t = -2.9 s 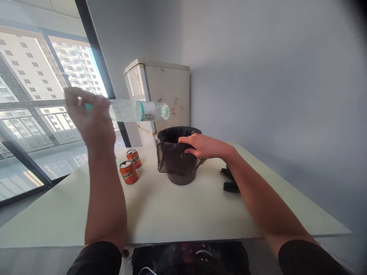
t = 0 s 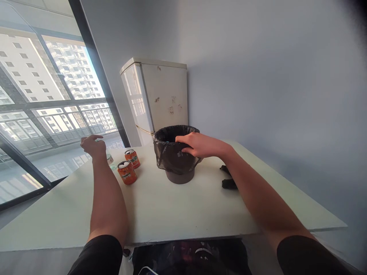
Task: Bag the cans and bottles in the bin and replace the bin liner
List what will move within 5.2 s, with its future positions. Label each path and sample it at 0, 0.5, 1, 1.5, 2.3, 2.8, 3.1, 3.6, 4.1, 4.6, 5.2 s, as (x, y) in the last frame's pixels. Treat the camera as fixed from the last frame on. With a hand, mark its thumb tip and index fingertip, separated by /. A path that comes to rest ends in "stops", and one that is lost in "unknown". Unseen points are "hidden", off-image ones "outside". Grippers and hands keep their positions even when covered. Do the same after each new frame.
clear plastic bottle with green cap: (108, 157) (116, 152) (129, 142) (156, 122) hidden hidden hidden hidden hidden hidden hidden
orange soda can: (132, 159) (132, 159) (132, 159) (132, 159) (132, 159) (132, 159) (139, 160) (143, 117) (173, 129) hidden hidden

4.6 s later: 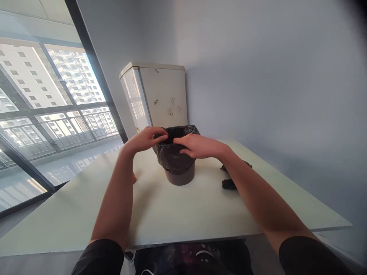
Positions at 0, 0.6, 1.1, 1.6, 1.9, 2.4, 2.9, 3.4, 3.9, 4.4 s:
orange soda can: (134, 178) (134, 178) (132, 175) (139, 125) (174, 134) hidden hidden hidden hidden hidden
black plastic bin liner: (175, 150) (175, 150) (175, 150) (175, 150) (175, 150) (175, 147) (172, 149) (170, 133) (171, 126) (172, 130)
left hand: (166, 135)/(165, 140) (145, 164)/(138, 165) (135, 160)/(133, 165) (123, 99)/(128, 111) (170, 115)/(169, 125) (148, 124)/(149, 133) (153, 134)/(151, 146) (127, 118)/(122, 131) (107, 109)/(115, 114) (127, 109)/(120, 113)
right hand: (183, 151)/(181, 151) (184, 152)/(183, 151) (183, 152)/(182, 150) (184, 152)/(183, 151) (183, 151)/(183, 152) (187, 117)/(189, 126) (187, 128)/(189, 136) (199, 119)/(202, 118) (210, 108)/(213, 108) (197, 123)/(199, 117)

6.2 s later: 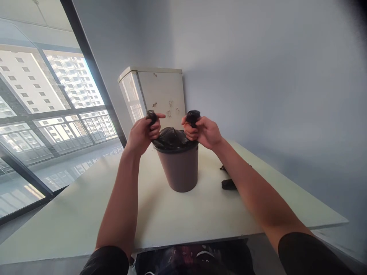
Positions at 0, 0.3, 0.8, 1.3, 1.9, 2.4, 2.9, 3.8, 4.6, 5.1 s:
black plastic bin liner: (173, 138) (176, 139) (178, 140) (178, 140) (181, 140) (180, 140) (174, 140) (175, 137) (200, 106) (251, 112)
left hand: (155, 117)/(160, 118) (174, 124)/(172, 128) (186, 132)/(185, 133) (185, 126)/(180, 125) (180, 130)/(184, 129) (177, 128)/(176, 138) (165, 128)/(166, 128) (174, 129)/(173, 134) (181, 125)/(178, 116) (186, 132)/(184, 142)
right hand: (192, 122)/(186, 126) (183, 121)/(183, 125) (181, 138)/(177, 125) (181, 120)/(186, 125) (179, 122)/(187, 121) (173, 143)/(182, 140) (183, 134)/(191, 140) (176, 140)/(178, 132) (226, 89)/(221, 91) (269, 80)/(262, 84)

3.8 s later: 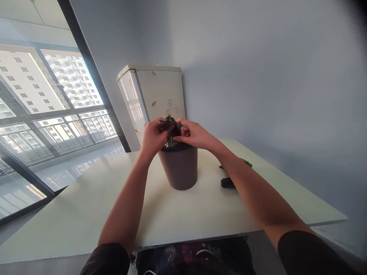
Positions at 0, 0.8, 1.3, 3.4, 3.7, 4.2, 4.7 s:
black plastic bin liner: (173, 135) (198, 103) (250, 109) (233, 154) (245, 160) stops
black plastic bin liner: (229, 177) (229, 177) (229, 177) (161, 131) (167, 130) (180, 135) (179, 127)
left hand: (172, 127)/(170, 132) (178, 124)/(175, 114) (183, 130)/(182, 141) (130, 116)/(136, 118) (150, 124)/(144, 111) (165, 114)/(165, 133) (154, 113)/(148, 104)
right hand: (173, 139)/(175, 131) (223, 86)/(219, 88) (268, 76)/(261, 80) (225, 131)/(221, 122) (217, 126)/(209, 109) (186, 118)/(189, 127) (194, 102)/(193, 112)

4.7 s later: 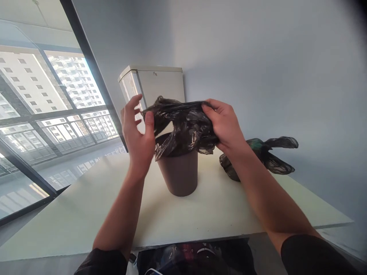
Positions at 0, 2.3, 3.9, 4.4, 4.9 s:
black plastic bin liner: (182, 128) (171, 126) (170, 139) (172, 142) (168, 146)
left hand: (157, 113)/(150, 104) (147, 118)/(152, 119) (155, 142)/(162, 141) (157, 143)/(157, 147) (150, 149)/(155, 144)
right hand: (197, 102)/(195, 113) (180, 142)/(184, 148) unknown

